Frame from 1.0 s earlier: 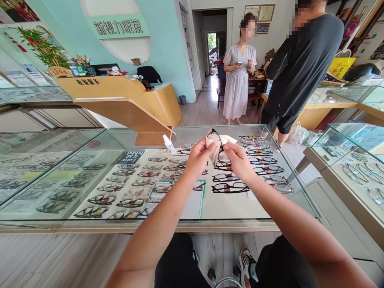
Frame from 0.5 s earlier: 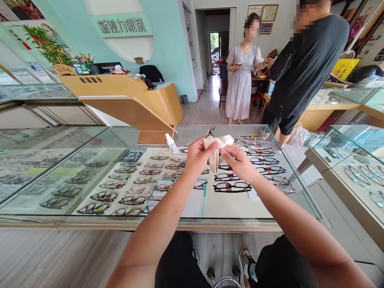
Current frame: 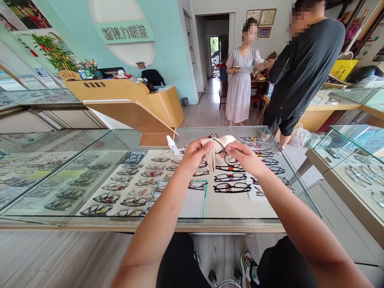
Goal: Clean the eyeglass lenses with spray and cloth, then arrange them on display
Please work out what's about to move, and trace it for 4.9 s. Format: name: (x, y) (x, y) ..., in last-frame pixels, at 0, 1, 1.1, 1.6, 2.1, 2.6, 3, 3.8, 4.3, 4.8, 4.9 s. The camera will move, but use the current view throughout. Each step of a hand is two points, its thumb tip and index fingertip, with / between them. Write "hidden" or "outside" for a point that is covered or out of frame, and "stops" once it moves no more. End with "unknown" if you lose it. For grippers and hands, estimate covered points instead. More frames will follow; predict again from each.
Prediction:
black-framed eyeglasses with red tag: (221, 150) (217, 150) (220, 148) (217, 155) (227, 142) (227, 147) (227, 149) (215, 137) (217, 99) (229, 70) (228, 70)
beige cleaning cloth: (214, 149) (212, 148) (214, 147) (211, 149) (200, 150) (205, 153) (207, 154) (197, 150) (185, 123) (176, 108) (176, 107)
left hand: (213, 143)/(213, 147) (211, 139)/(213, 148) (215, 143)/(217, 144) (210, 137)/(213, 148) (204, 135)/(205, 143) (226, 154)/(214, 132) (224, 153)/(215, 134) (210, 142)/(196, 132) (210, 114)/(183, 91) (216, 94)/(182, 48) (215, 96)/(180, 48)
right hand: (225, 148)/(222, 158) (220, 149)/(219, 161) (222, 147)/(222, 159) (217, 152)/(217, 163) (232, 140)/(226, 151) (230, 143)/(230, 157) (229, 146)/(229, 158) (226, 147)/(237, 131) (238, 117)/(253, 91) (262, 98)/(288, 47) (261, 99)/(285, 50)

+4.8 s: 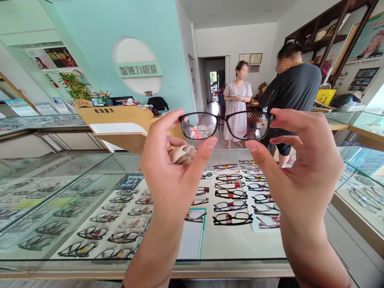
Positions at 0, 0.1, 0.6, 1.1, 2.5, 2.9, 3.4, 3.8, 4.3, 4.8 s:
beige cleaning cloth: (182, 154) (182, 152) (187, 153) (191, 155) (194, 152) (193, 150) (192, 152) (193, 150) (193, 148) (192, 147)
left hand: (215, 139)/(189, 111) (214, 140)/(188, 110) (218, 140)/(190, 115) (222, 142)/(194, 120) (220, 142)/(195, 117) (220, 140)/(193, 115) (220, 138)/(191, 115) (221, 138)/(194, 113) (219, 138)/(191, 107) (218, 135)/(192, 110)
right hand: (253, 144)/(267, 114) (252, 144)/(266, 114) (255, 144)/(266, 117) (254, 144)/(261, 118) (254, 149)/(268, 120) (258, 147)/(264, 118) (259, 145)/(258, 117) (257, 146)/(259, 117) (261, 149)/(258, 118) (260, 147)/(257, 115)

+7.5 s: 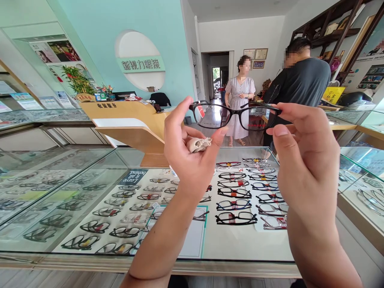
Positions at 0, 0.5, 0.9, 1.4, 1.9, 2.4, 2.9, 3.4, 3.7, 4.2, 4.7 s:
black-framed eyeglasses with red tag: (235, 116) (238, 118) (239, 119) (242, 120) (241, 120) (237, 117) (232, 119) (229, 124) (223, 136) (201, 154) (192, 177)
beige cleaning cloth: (199, 144) (201, 144) (202, 144) (204, 146) (204, 148) (205, 145) (205, 152) (215, 170) (214, 177) (165, 226) (112, 267)
left hand: (229, 133)/(191, 96) (229, 132)/(198, 99) (230, 133)/(200, 100) (232, 134)/(201, 101) (232, 135)/(200, 102) (231, 131)/(197, 95) (227, 127)/(192, 104) (224, 121)/(236, 130) (229, 129)/(241, 137) (169, 184)/(182, 184) (109, 228)/(125, 224)
right hand: (279, 130)/(274, 108) (294, 120)/(280, 114) (293, 115)/(284, 113) (291, 113)/(281, 113) (284, 111)/(272, 115) (285, 116)/(273, 112) (279, 114)/(268, 118) (234, 146)/(234, 119) (229, 153)/(226, 131) (205, 165)/(208, 158) (201, 184)/(203, 179)

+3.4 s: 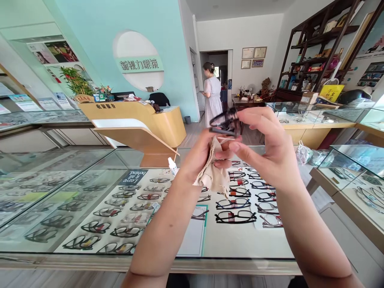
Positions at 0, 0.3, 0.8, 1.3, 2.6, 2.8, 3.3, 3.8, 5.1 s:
black-framed eyeglasses with red tag: (226, 125) (221, 136) (200, 153) (193, 176) (198, 182) stops
beige cleaning cloth: (214, 170) (212, 177) (165, 226) (113, 267) (112, 257) (114, 257) (121, 255) hidden hidden
dark red eyeglasses with yellow tag: hidden hidden hidden hidden (193, 173) (192, 173) (212, 157) (242, 160) (228, 175)
left hand: (223, 121)/(234, 130) (227, 129)/(239, 137) (168, 184)/(181, 184) (110, 228)/(125, 224) (107, 227)/(120, 225) (109, 225)/(121, 224) (118, 224)/(124, 224) (217, 166)/(217, 172) (226, 176)/(224, 174)
right hand: (232, 146)/(231, 120) (227, 153)/(224, 131) (204, 165)/(206, 158) (200, 184)/(202, 179) (198, 174)/(198, 173) (197, 174)/(197, 173) (217, 160)/(217, 159) (246, 163)/(243, 160) (229, 177)/(232, 176)

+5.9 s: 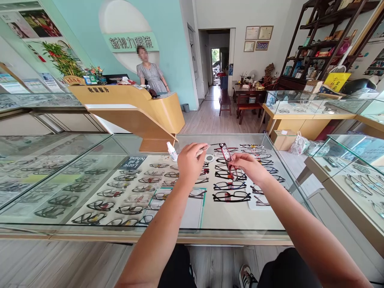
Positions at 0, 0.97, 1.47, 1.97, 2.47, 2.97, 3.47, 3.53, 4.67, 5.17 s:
beige cleaning cloth: hidden hidden (187, 158) (179, 157) (179, 156) (205, 169) (210, 173) (209, 172) hidden (180, 162)
dark red eyeglasses with yellow tag: (227, 157) (241, 147) (254, 140) (256, 140) (256, 141) (242, 150) (235, 155) (234, 155) (232, 156) (236, 153)
small white spray bottle: (172, 151) (172, 151) (174, 148) (170, 148) (165, 144) (206, 150) (205, 152) (206, 154) (211, 159) (168, 142)
left hand: (205, 149)/(209, 146) (225, 161)/(224, 159) (182, 138)/(173, 139) (176, 141)/(175, 145) (173, 139)/(169, 142) (208, 145)/(211, 151) (203, 142)/(211, 156) (198, 141)/(210, 158) (222, 159)/(215, 164) (175, 139)/(173, 144)
right hand: (229, 162)/(232, 162) (243, 148)/(242, 151) (258, 138)/(255, 141) (260, 141)/(257, 141) (259, 143)/(257, 141) (244, 152)/(241, 150) (236, 155)/(237, 158) (235, 156)/(236, 159) (233, 156)/(235, 159) (238, 153)/(238, 155)

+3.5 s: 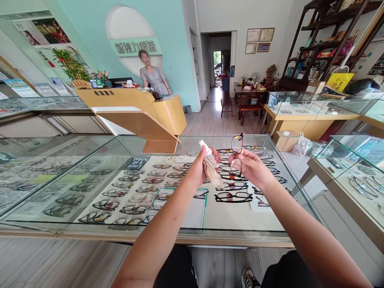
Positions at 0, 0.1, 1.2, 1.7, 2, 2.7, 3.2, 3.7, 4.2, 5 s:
beige cleaning cloth: (212, 173) (211, 173) hidden (182, 162) (179, 170) (177, 165) (202, 160) (222, 167) (226, 166) (228, 166)
small white spray bottle: (208, 153) (208, 154) (214, 159) (171, 143) (173, 150) (175, 154) stops
left hand: (205, 143)/(214, 157) (201, 142)/(212, 159) (224, 159)/(217, 165) (178, 140)/(176, 145) (179, 149)/(176, 152) (174, 143)/(164, 148) (197, 152)/(198, 143) (224, 162)/(218, 152) (219, 151)/(224, 155) (220, 152)/(218, 155)
right hand: (238, 155)/(239, 158) (236, 157)/(238, 159) (235, 156)/(236, 160) (240, 153)/(239, 156) (239, 154)/(240, 157) (240, 154)/(239, 156) (241, 155)/(241, 157) (233, 162)/(233, 163) (240, 157)/(240, 158) (245, 157)/(244, 157)

